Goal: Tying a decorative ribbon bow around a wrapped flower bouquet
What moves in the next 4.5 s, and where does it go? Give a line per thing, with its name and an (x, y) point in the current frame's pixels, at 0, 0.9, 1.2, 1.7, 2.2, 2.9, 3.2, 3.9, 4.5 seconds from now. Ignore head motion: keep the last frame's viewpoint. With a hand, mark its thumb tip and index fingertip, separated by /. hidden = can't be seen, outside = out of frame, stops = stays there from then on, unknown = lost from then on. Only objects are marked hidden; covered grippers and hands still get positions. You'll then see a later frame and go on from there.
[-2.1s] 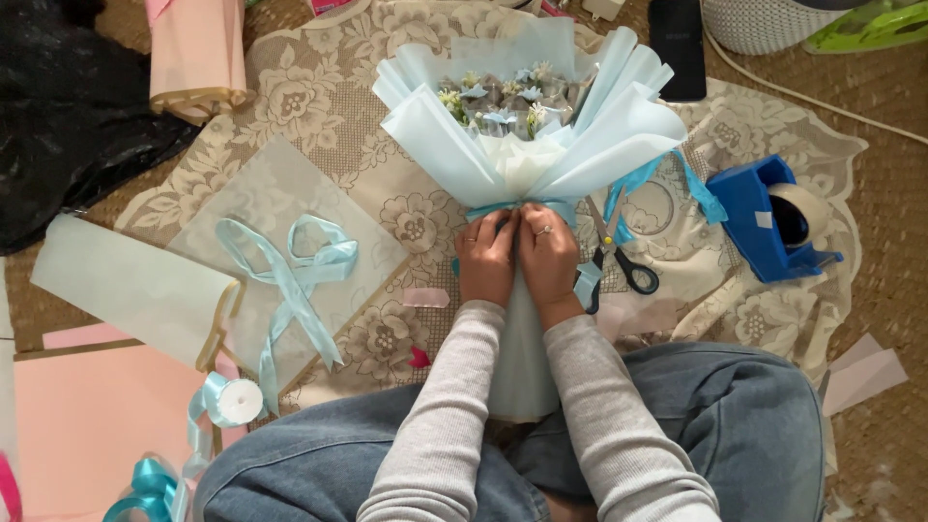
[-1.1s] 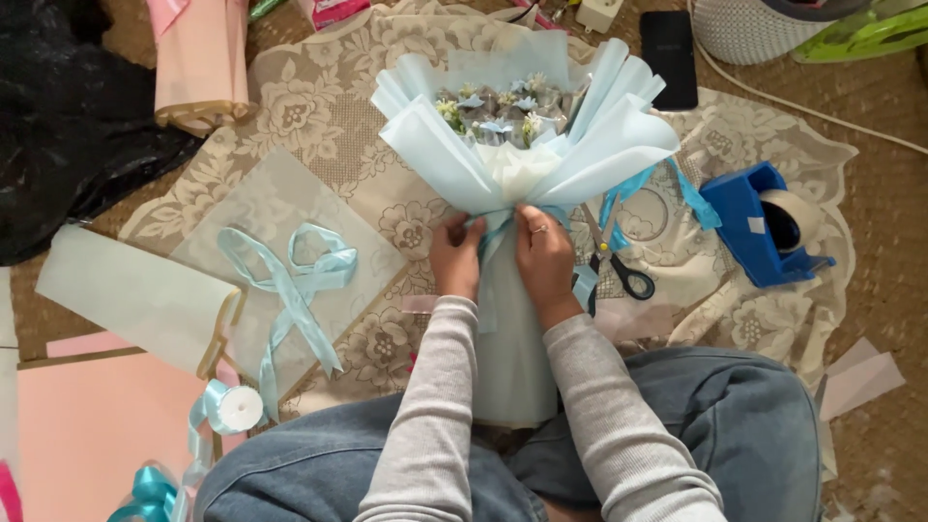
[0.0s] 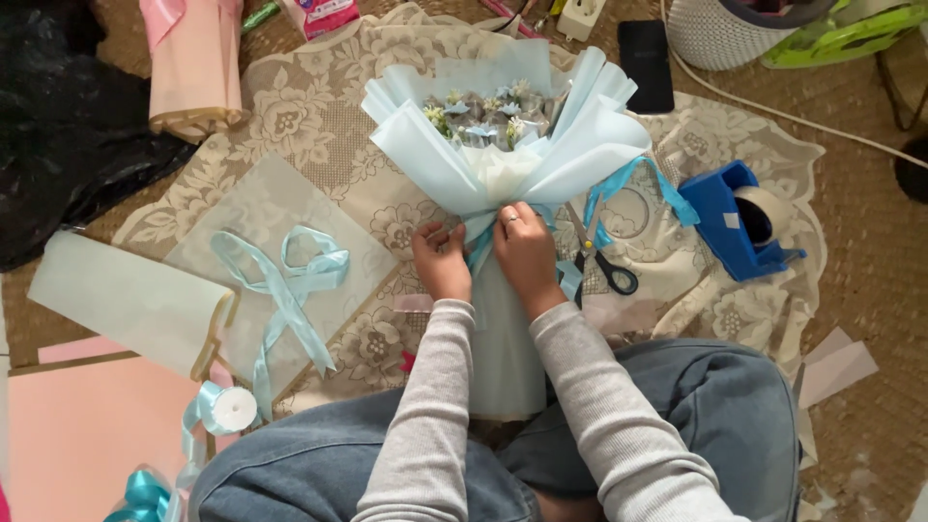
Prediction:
blue satin ribbon bow: (486, 222) (502, 214) (502, 222) (500, 217) (505, 216) (504, 215) (498, 213) stops
left hand: (460, 227)/(440, 227) (462, 213)/(439, 215) (461, 232)/(439, 228) (495, 271)/(481, 262) (472, 258)/(445, 293) (471, 236)/(459, 234) (465, 228)/(466, 204) (457, 224)/(453, 228) (434, 217)/(444, 193)
right hand: (501, 216)/(502, 220) (544, 222)/(558, 216) (558, 204)/(576, 200) (521, 258)/(548, 254) (530, 281)/(563, 303) (551, 203)/(558, 205) (542, 217)/(552, 205) (552, 225)/(549, 201) (570, 215)/(551, 194)

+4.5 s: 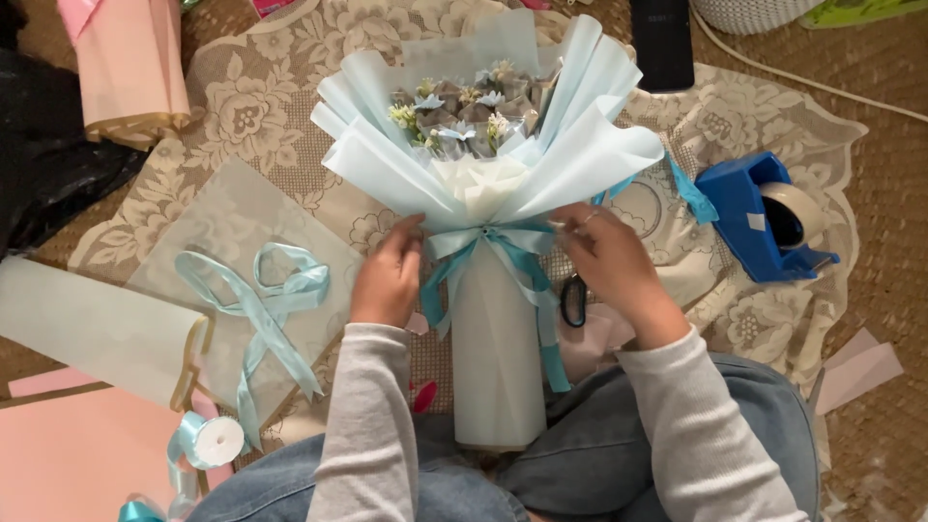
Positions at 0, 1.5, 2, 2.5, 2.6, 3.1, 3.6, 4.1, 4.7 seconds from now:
blue satin ribbon bow: (486, 235) (493, 232) (496, 232) (487, 241) (489, 243) (493, 255) (503, 249) (495, 249) (497, 254)
left hand: (415, 247)/(426, 216) (470, 236)/(474, 221) (485, 243)/(490, 236) (464, 271)/(433, 252) (458, 275)/(443, 261) (461, 279)/(443, 280) (472, 237)/(472, 247) (478, 230)/(476, 230) (477, 226)/(475, 232)
right hand: (571, 239)/(549, 214) (492, 286)/(492, 248) (490, 287)/(496, 249) (507, 301)/(527, 279) (508, 298)/(525, 287) (547, 321)/(556, 307) (505, 315)/(506, 275) (505, 317)/(504, 283) (509, 309)/(506, 285)

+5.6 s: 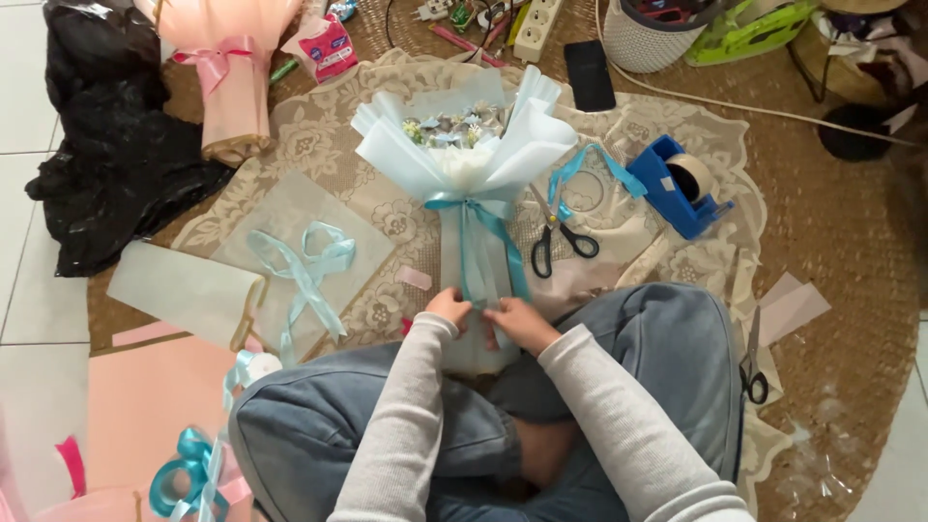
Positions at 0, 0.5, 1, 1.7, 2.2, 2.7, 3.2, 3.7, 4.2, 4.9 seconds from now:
flower bouquet wrapped in pale blue paper: (467, 180) (469, 187) (444, 199) (442, 200) (444, 202) (443, 201) (437, 192) stops
blue satin ribbon bow: (468, 206) (457, 219) (457, 219) (439, 211) (444, 218) (442, 214) (435, 203) stops
left hand: (473, 308)/(470, 305) (459, 304)/(451, 289) (420, 252)/(411, 264) (414, 219)/(415, 237) (429, 244)/(425, 255) (427, 236)/(424, 247) (436, 218)/(439, 213) (440, 222)/(437, 222) (441, 223)/(438, 220) (434, 219)/(437, 212)
right hand: (479, 312)/(486, 328) (490, 284)/(499, 270) (495, 265)/(505, 244) (458, 222)/(467, 224) (481, 217)/(483, 214) (484, 202)/(485, 200) (487, 209)/(495, 199) (442, 217)/(441, 211) (443, 210)/(445, 210) (448, 209)/(449, 209)

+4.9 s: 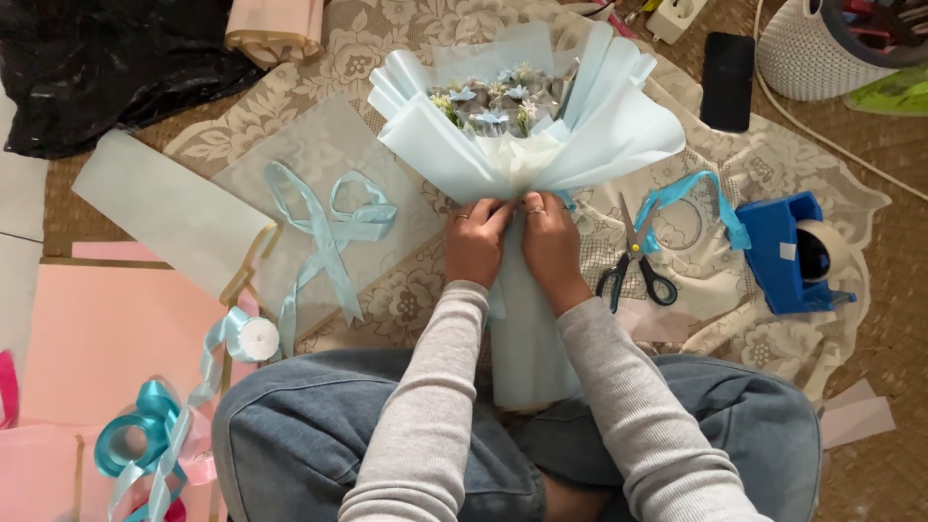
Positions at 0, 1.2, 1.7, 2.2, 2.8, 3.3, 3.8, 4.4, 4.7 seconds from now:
left hand: (510, 211)/(516, 203) (505, 218)/(511, 212) (501, 213)/(492, 205) (489, 226)/(476, 219) (473, 215)/(470, 210) (473, 212)/(465, 210) (472, 190)/(482, 179) (516, 188)/(514, 192) (517, 188)/(509, 192)

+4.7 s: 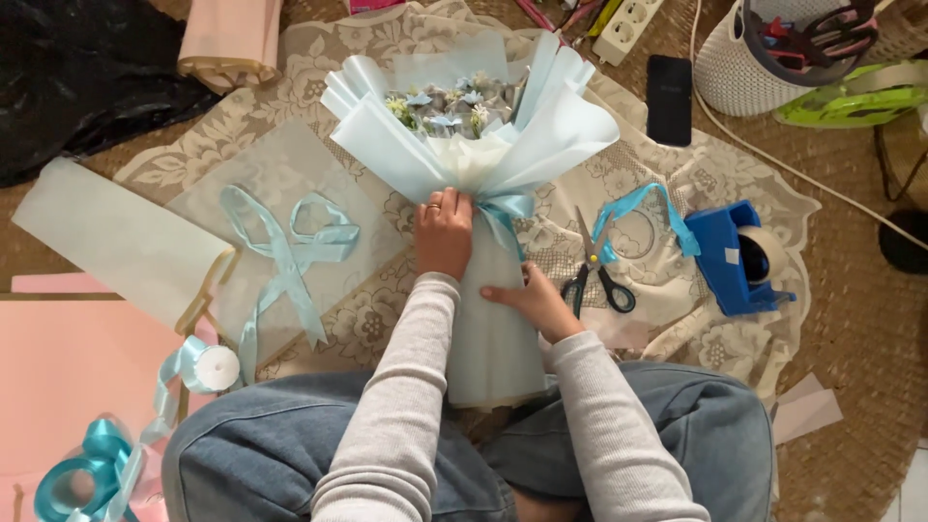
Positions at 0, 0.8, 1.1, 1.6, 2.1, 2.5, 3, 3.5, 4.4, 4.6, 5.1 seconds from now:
left hand: (475, 202)/(467, 206) (474, 205)/(472, 211) (473, 226)/(476, 210) (469, 230)/(472, 207) (471, 231)/(473, 207) (477, 234)/(474, 213) (454, 243)/(436, 232) (462, 246)/(456, 243) (469, 220)/(476, 201) stops
right hand: (477, 292)/(505, 269) (470, 305)/(502, 275) (474, 305)/(526, 242) (504, 234)/(508, 227) (506, 266)/(525, 246) (487, 236)/(471, 207) (481, 225)/(470, 203) (480, 220)/(470, 201) (526, 202)/(517, 188) (526, 199)/(517, 184) (520, 211)/(517, 196)

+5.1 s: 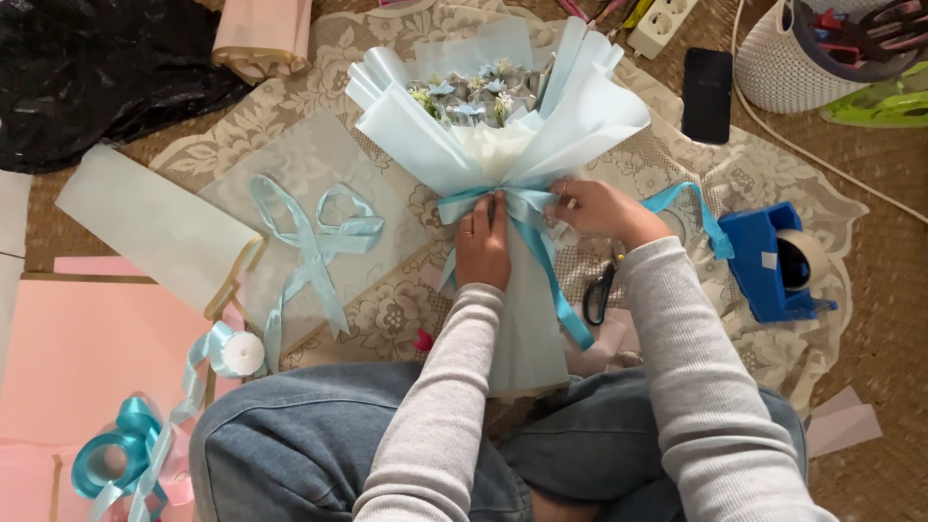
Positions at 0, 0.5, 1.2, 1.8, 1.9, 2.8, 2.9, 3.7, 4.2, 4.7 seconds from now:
right hand: (547, 208)/(543, 193) (547, 177)/(553, 175) (549, 182)/(554, 185) (551, 176)/(546, 179) (549, 182)/(540, 181) (553, 187)/(544, 175) (554, 193)/(544, 176) (557, 193)/(551, 189) (549, 194)/(558, 187) (561, 209)/(550, 199)

